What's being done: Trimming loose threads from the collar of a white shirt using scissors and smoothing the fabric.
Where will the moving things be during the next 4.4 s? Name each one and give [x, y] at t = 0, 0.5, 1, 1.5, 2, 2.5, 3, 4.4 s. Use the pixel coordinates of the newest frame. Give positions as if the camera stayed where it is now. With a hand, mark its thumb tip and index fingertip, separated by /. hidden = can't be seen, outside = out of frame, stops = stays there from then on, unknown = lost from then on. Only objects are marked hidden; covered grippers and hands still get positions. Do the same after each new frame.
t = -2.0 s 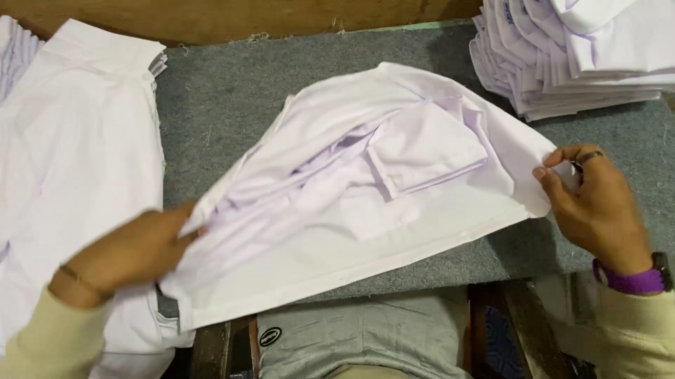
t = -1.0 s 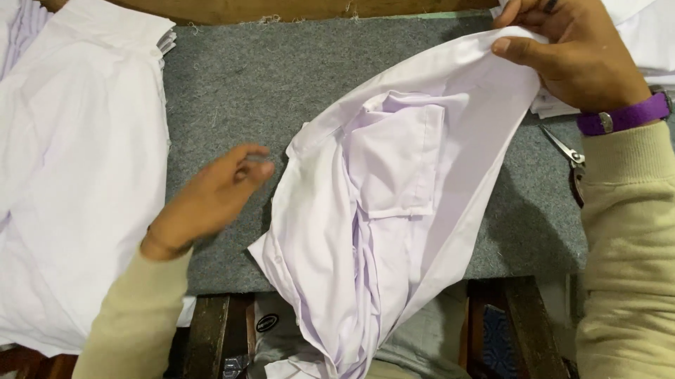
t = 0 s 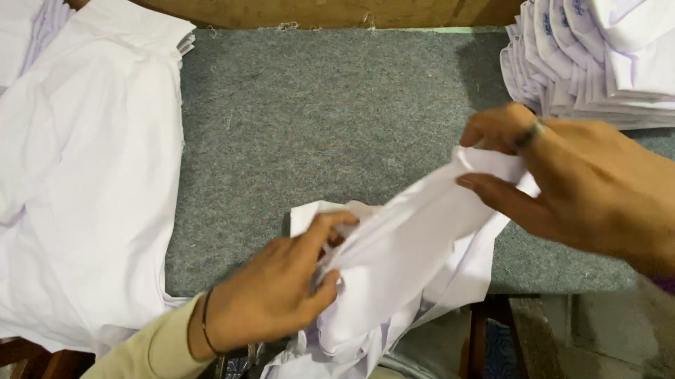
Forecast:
white collared shirt: [395, 268] [382, 346] [378, 284] [382, 240] [376, 240] [375, 234] [374, 243] [373, 234]
left hand: [339, 280]/[356, 228] [207, 291]/[237, 280] [148, 216]/[160, 208] [223, 125]/[208, 119] [350, 183]/[342, 143] [273, 168]/[262, 135] [313, 171]/[296, 134] [295, 179]/[290, 143]

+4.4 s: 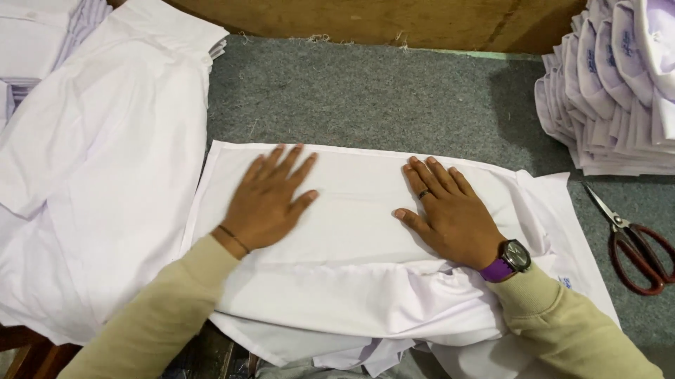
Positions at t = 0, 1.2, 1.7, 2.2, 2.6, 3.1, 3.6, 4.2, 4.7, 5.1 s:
left hand: [316, 195]/[313, 157] [335, 164]/[323, 118] [348, 186]/[344, 141] [294, 130]/[277, 88] [390, 210]/[390, 164] [323, 154]/[308, 115] [282, 149]/[283, 135] [279, 130]/[267, 137] [262, 118]/[241, 142] [251, 113]/[235, 137]
right hand: [398, 211]/[405, 169] [411, 213]/[420, 162] [414, 209]/[421, 161] [424, 204]/[428, 159] [389, 201]/[392, 161] [406, 193]/[407, 158] [455, 165]/[455, 157] [451, 159]/[459, 161] [484, 142]/[511, 173] [494, 138]/[521, 169]

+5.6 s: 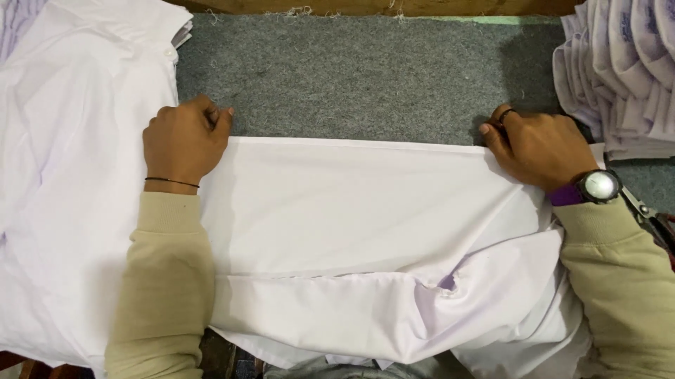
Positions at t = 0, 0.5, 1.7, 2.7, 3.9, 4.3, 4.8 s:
white collared shirt: [395, 253] [399, 250] [408, 262] [392, 256] stops
left hand: [227, 111]/[213, 129] [211, 101]/[197, 115] [323, 196]/[294, 143] [363, 217]/[360, 168] [394, 215]/[391, 163] stops
right hand: [486, 130]/[502, 127] [485, 123]/[506, 117] [397, 223]/[396, 168] [507, 150]/[504, 145] [489, 138]/[486, 136] [475, 151]/[469, 136] [519, 117]/[521, 116]

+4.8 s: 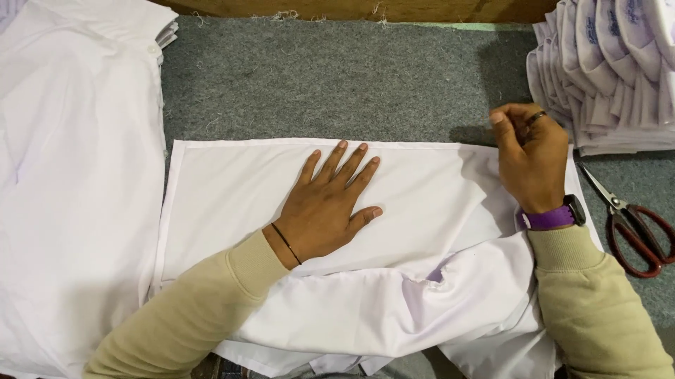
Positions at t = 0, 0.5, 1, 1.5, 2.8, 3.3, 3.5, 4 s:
white collared shirt: [374, 253] [382, 254] [378, 261] [378, 260] [383, 262] [393, 255] stops
left hand: [378, 209]/[376, 159] [378, 213]/[377, 158] [376, 217]/[376, 159] [465, 294]/[490, 237] [424, 283]/[428, 197] [424, 259]/[421, 193] [362, 228]/[354, 165] [318, 262]/[313, 163]
right hand: [494, 114]/[496, 113] [433, 212]/[457, 180] [499, 207]/[497, 178] [590, 187]/[602, 182] [465, 263]/[472, 173] [432, 257]/[451, 181] [442, 266]/[456, 182] [454, 269]/[463, 183]

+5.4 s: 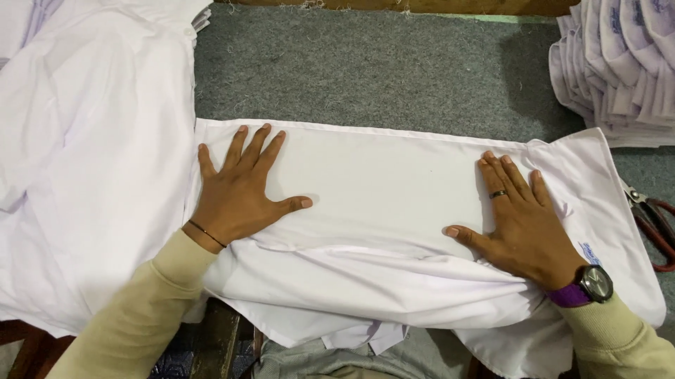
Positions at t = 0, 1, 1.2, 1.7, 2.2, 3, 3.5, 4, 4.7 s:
white collared shirt: [406, 237] [407, 238] [402, 238] [410, 239] [406, 243] [475, 298] [404, 287] [416, 286] [392, 243]
left hand: [312, 201]/[281, 134] [321, 184]/[323, 143] [267, 178]/[260, 135] [295, 178]/[281, 127] [307, 154]/[300, 146] outside/[323, 288] [291, 208]/[297, 228] [287, 248]/[277, 212] [387, 198]/[389, 153]
right hand: [449, 229]/[485, 159] [456, 232]/[486, 162] [457, 233]/[486, 163] [556, 214]/[558, 173] [604, 238]/[639, 219] [556, 207]/[573, 183] [530, 276]/[547, 264] [642, 218]/[629, 205] [417, 189]/[408, 162]

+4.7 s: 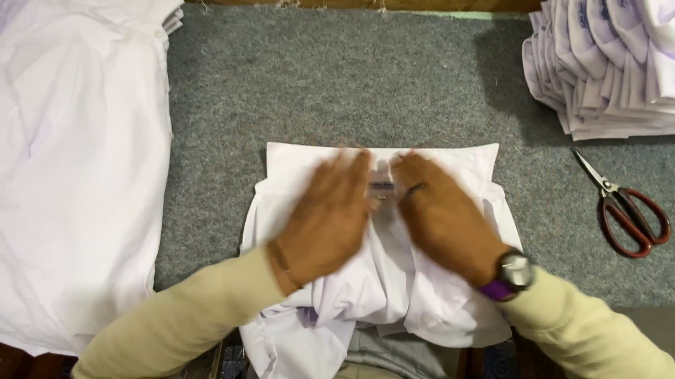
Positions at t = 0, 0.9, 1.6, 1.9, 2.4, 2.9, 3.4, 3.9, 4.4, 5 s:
left hand: [368, 202]/[368, 157] [309, 185]/[288, 141] [360, 190]/[365, 152] [302, 180]/[292, 137] [343, 168]/[350, 141] [336, 171]/[338, 156] [329, 179]/[329, 186] [303, 177]/[291, 179] [291, 193]/[331, 149] [267, 204]/[316, 177]
right hand: [397, 192]/[387, 165] [424, 186]/[450, 145] [428, 189]/[453, 142] [428, 189]/[455, 143] [402, 160]/[395, 140] [405, 179]/[404, 158] [411, 193]/[422, 187] [433, 196]/[435, 192] [443, 207]/[443, 191] [460, 192]/[452, 182]

